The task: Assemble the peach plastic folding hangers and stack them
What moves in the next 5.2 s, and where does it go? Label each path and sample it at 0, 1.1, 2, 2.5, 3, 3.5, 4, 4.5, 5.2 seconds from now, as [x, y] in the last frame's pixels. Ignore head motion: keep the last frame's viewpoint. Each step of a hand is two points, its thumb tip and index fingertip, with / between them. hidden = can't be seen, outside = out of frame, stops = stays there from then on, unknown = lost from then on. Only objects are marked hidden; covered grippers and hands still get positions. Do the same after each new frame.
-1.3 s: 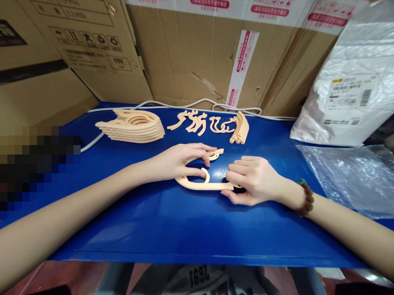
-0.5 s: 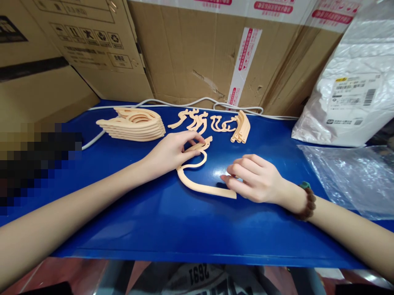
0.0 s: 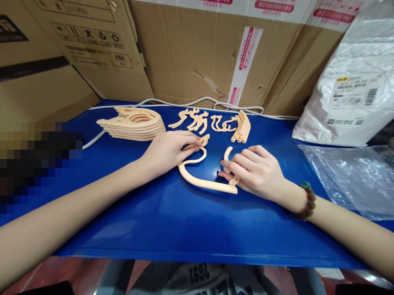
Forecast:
peach plastic folding hanger: [200, 172] [201, 171] [205, 169] [207, 171] [207, 173] [206, 172] [214, 171] [212, 164] [214, 159]
left hand: [199, 148]/[203, 146] [197, 147]/[202, 145] [205, 153]/[212, 148] [207, 159]/[212, 158] [209, 163]/[213, 162] [202, 159]/[214, 158] [199, 169]/[219, 149] [202, 175]/[218, 144] [209, 172]/[221, 140]
right hand: [223, 172]/[225, 165] [222, 199]/[215, 184] [227, 181]/[213, 175] [229, 177]/[219, 172] [228, 176]/[222, 172] [227, 172]/[225, 168] [218, 182]/[222, 163] [217, 185]/[223, 163] [224, 163]/[230, 149]

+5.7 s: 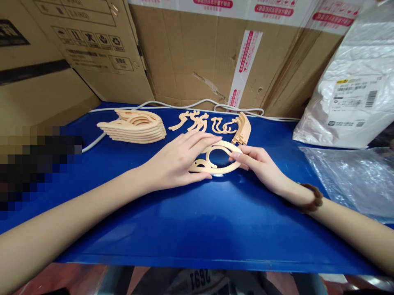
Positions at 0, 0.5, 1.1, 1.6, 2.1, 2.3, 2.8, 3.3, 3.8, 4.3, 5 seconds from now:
peach plastic folding hanger: [215, 160] [215, 160] [215, 160] [214, 161] [156, 109] [134, 107] [131, 116] [134, 115] stops
left hand: [211, 173]/[221, 141] [212, 175]/[223, 144] [211, 177]/[228, 144] [208, 173]/[225, 145] [157, 127]/[165, 85] [134, 119]/[141, 85] [126, 126]/[135, 97] [130, 126]/[137, 100] [130, 126]/[139, 101] [123, 127]/[130, 100] [122, 125]/[127, 101]
right hand: [231, 154]/[230, 163] [232, 154]/[228, 162] [231, 154]/[227, 163] [233, 152]/[228, 164] [228, 160]/[225, 160] [227, 164]/[225, 163] [225, 165]/[222, 167] stops

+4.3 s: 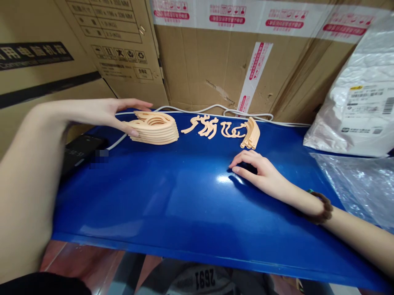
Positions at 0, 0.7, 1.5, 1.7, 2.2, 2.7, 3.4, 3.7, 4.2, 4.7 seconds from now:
curved peach hanger arm: hidden hidden hidden hidden hidden [254, 134] [267, 136] [244, 177] stops
curved peach hanger arm: hidden hidden hidden hidden hidden [257, 134] [270, 135] [246, 172] [243, 172] [242, 168]
left hand: [143, 130]/[149, 106] [142, 129]/[146, 107] [217, 154]/[215, 128] [221, 174]/[223, 151] [220, 173]/[222, 154] [219, 173]/[222, 155] [228, 172]/[235, 147] [232, 170]/[237, 152] [223, 167]/[221, 166] [221, 166]/[223, 168]
right hand: [233, 169]/[231, 170] [233, 168]/[231, 170] [233, 171]/[231, 166] [233, 171]/[231, 165] [252, 130]/[261, 122] [255, 128]/[260, 121] [263, 129]/[263, 119] [241, 171]/[232, 153] [237, 175]/[229, 164] [236, 170]/[231, 163]

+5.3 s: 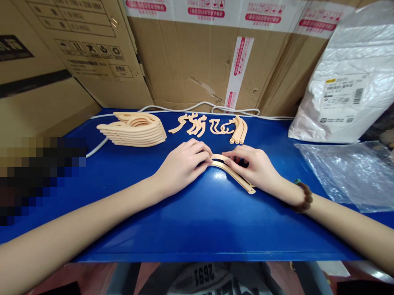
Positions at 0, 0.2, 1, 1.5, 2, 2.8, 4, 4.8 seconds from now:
curved peach hanger arm: [231, 172] [232, 172] [228, 169] [230, 169] [229, 165] [231, 169] [189, 151] [191, 152]
peach plastic hanger hook: [214, 127] [214, 127] [214, 127] [214, 126] [215, 123] [233, 132] [232, 136] [231, 138]
left hand: [210, 162]/[210, 165] [210, 162]/[210, 165] [206, 159]/[202, 161] [208, 160]/[203, 159] [212, 160]/[210, 158] [213, 166]/[210, 163] [204, 145]/[196, 155] [208, 154]/[202, 158]
right hand: [227, 161]/[222, 157] [226, 162]/[222, 158] [229, 154]/[227, 153] [213, 117]/[215, 123] [219, 116]/[219, 122] [222, 141]/[222, 146] [223, 145]/[223, 151] [223, 145]/[226, 144]

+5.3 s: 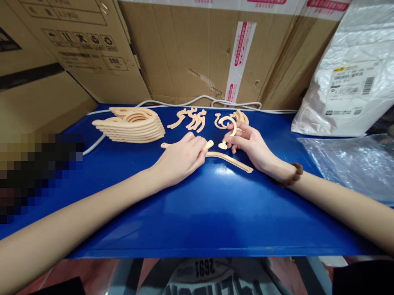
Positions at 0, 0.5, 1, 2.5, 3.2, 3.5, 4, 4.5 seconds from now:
left hand: [208, 151]/[203, 156] [210, 152]/[205, 152] [211, 154]/[208, 154] [212, 157]/[207, 152] [214, 159]/[209, 154] stops
right hand: [226, 139]/[228, 128] [226, 139]/[227, 117] [225, 139]/[226, 122] [222, 143]/[224, 125] [224, 144]/[223, 126] [225, 144]/[220, 127] stops

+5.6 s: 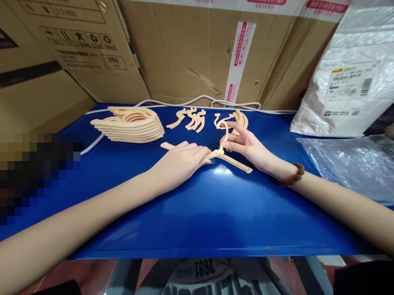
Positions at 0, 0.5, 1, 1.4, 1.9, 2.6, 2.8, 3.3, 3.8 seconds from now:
curved peach hanger arm: [191, 154] [191, 154] [192, 155] [190, 154] [191, 155] [189, 161] [189, 166] [181, 165] [179, 166]
curved peach hanger arm: [230, 160] [230, 160] [230, 160] [230, 160] [230, 160] [230, 160] [226, 158] [219, 155] [218, 155]
peach plastic hanger hook: [227, 134] [228, 133] [230, 133] [231, 133] [231, 134] [228, 133] [227, 133] [206, 132] [202, 131]
left hand: [213, 160]/[207, 158] [212, 162]/[206, 159] [212, 161]/[206, 161] [213, 161]/[205, 161] [212, 162]/[209, 159] [212, 163]/[213, 159] [215, 157]/[212, 160] [205, 148]/[203, 148] [203, 144]/[201, 148]
right hand: [223, 145]/[220, 126] [222, 145]/[222, 128] [222, 145]/[225, 128] [221, 146]/[225, 129] [221, 146]/[225, 129] [219, 149]/[221, 128] [218, 150]/[219, 121] [221, 155]/[224, 153] [223, 151]/[221, 153]

